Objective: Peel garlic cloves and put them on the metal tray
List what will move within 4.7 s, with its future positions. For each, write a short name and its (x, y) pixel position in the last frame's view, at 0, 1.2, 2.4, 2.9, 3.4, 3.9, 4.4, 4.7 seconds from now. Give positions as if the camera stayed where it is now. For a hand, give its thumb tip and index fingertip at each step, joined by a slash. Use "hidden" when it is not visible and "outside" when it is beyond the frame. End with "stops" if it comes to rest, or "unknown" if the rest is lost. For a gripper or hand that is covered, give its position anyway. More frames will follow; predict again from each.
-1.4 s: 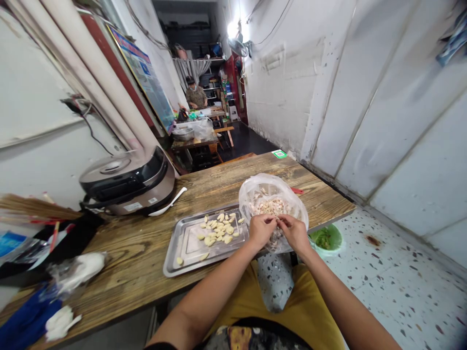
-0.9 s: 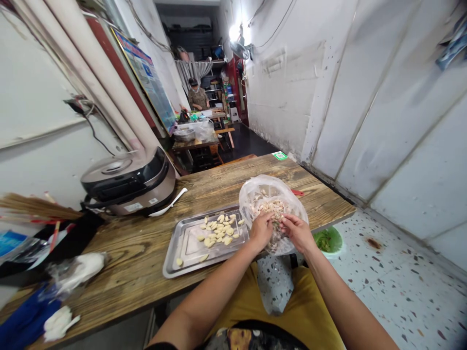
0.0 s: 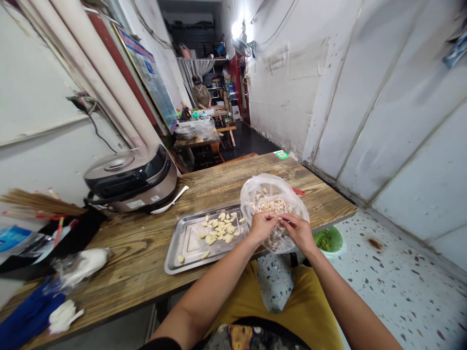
garlic clove: (279, 218) (281, 217) (290, 213) (282, 218) (281, 219) (281, 220) (292, 216) (292, 214)
right hand: (282, 221)/(278, 217) (284, 219)/(280, 214) (291, 215)/(287, 209) (285, 221)/(279, 214) (284, 224)/(278, 218) (283, 225)/(278, 221) (294, 217)/(287, 215) (295, 216)/(290, 211)

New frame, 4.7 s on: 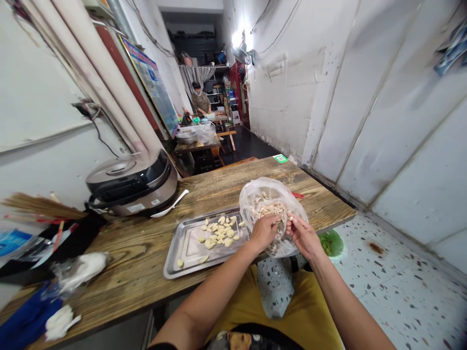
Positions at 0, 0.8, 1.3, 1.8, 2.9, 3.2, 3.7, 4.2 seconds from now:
garlic clove: (291, 218) (283, 221) (281, 212) (283, 213) (279, 216) (278, 220) (275, 218) (279, 215)
left hand: (278, 225)/(284, 222) (278, 221)/(281, 222) (277, 211)/(280, 207) (284, 218)/(284, 214) (279, 212)/(278, 214) (280, 217)/(279, 217) (278, 217)/(276, 217) (279, 215)/(280, 215)
right hand: (294, 220)/(289, 214) (286, 224)/(281, 217) (286, 209)/(284, 209) (288, 203)/(286, 202) (282, 217)/(278, 215) (282, 220)/(281, 224) (284, 215)/(284, 223) (282, 217)/(279, 220)

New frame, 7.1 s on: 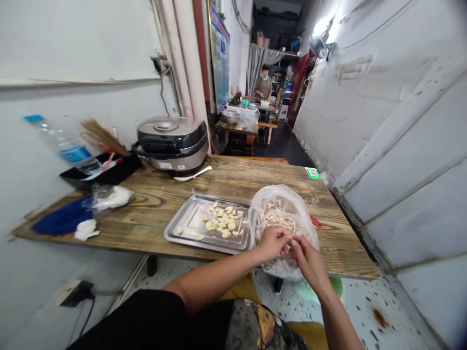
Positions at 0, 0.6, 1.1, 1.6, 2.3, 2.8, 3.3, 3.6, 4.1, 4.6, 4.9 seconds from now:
garlic clove: (291, 239) (288, 227) (292, 232) (291, 234) (291, 228) (291, 227) (292, 230) (291, 228) (285, 226) (285, 228) (283, 230)
left hand: (291, 235)/(291, 240) (285, 226)/(286, 231) (292, 230)/(291, 238) (291, 234)/(288, 243) (291, 231)/(294, 235) (294, 228)/(294, 228) (293, 229)/(291, 232) (291, 227)/(291, 229) (288, 228)/(290, 224) (287, 228)/(286, 231) (286, 224)/(280, 232)
right hand: (294, 241)/(291, 250) (291, 222)/(291, 235) (296, 227)/(293, 242) (294, 232)/(291, 246) (297, 232)/(292, 228) (295, 234)/(291, 226) (294, 231)/(291, 234) (295, 230)/(291, 233) (291, 232)/(287, 232) (287, 234)/(285, 223) (285, 237)/(283, 227)

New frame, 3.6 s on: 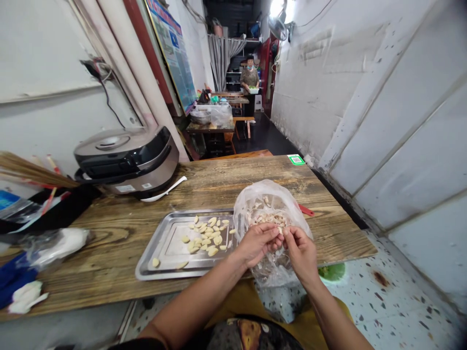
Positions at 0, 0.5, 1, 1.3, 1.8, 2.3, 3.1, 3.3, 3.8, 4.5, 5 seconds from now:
garlic clove: (281, 230) (275, 228) (275, 231) (273, 234) (236, 223) hidden hidden hidden hidden hidden hidden
left hand: (280, 230)/(281, 231) (277, 231)/(280, 225) (276, 232)/(277, 233) (275, 227)/(270, 236) (241, 226)/(240, 228) (217, 223)/(217, 229) (274, 225)/(274, 226) (271, 223)/(271, 223) (272, 227)/(272, 227) (270, 225)/(272, 230) (269, 225)/(274, 224)
right hand: (286, 231)/(283, 234) (282, 233)/(278, 233) (278, 238)/(274, 224) (277, 241)/(272, 230) (285, 230)/(279, 232) (283, 224)/(283, 226) (276, 225)/(273, 221) (274, 231)/(270, 223) (274, 233)/(270, 225) (276, 229)/(273, 222) (277, 228)/(274, 232)

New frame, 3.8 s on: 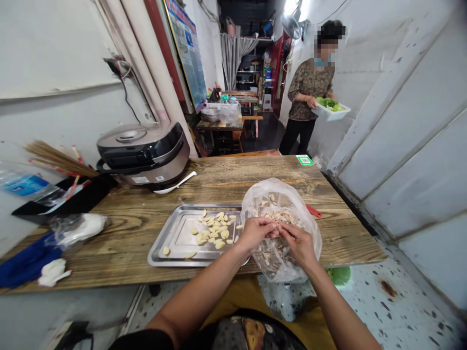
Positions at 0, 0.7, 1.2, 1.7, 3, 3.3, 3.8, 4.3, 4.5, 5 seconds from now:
left hand: (280, 224)/(279, 225) (277, 223)/(279, 227) (276, 222)/(281, 222) (282, 222)/(279, 224) (280, 229)/(287, 230) (280, 230)/(287, 233) (281, 231)/(288, 233) (282, 230)/(287, 233) (282, 226)/(285, 227) (274, 219)/(276, 216)
right hand: (281, 231)/(277, 223) (283, 227)/(280, 221) (284, 226)/(281, 230) (283, 229)/(279, 228) (286, 230)/(282, 229) (286, 231)/(282, 230) (287, 232)/(284, 233) (285, 229)/(284, 231) (287, 227)/(284, 229) (287, 226)/(288, 235)

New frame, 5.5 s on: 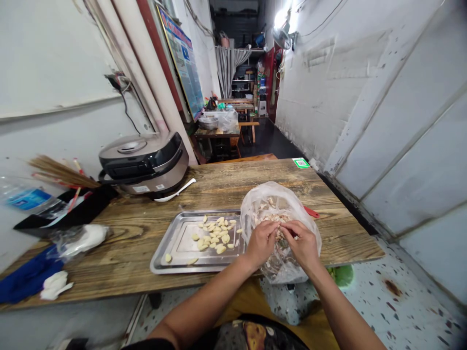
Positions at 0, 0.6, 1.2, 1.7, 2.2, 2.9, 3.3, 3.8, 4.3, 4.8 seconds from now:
left hand: (278, 230)/(284, 224) (279, 233)/(289, 231) (280, 226)/(282, 224) (280, 231)/(282, 226) (279, 234)/(287, 231) (281, 232)/(285, 228) (280, 226)/(278, 225) (277, 227)/(275, 228) (279, 229)/(279, 231) (278, 227)/(276, 228)
right hand: (284, 229)/(279, 225) (284, 231)/(283, 235) (287, 228)/(287, 231) (287, 230)/(283, 227) (285, 233)/(281, 233) (287, 229)/(284, 230) (288, 229)/(288, 234) (281, 231)/(278, 230) stops

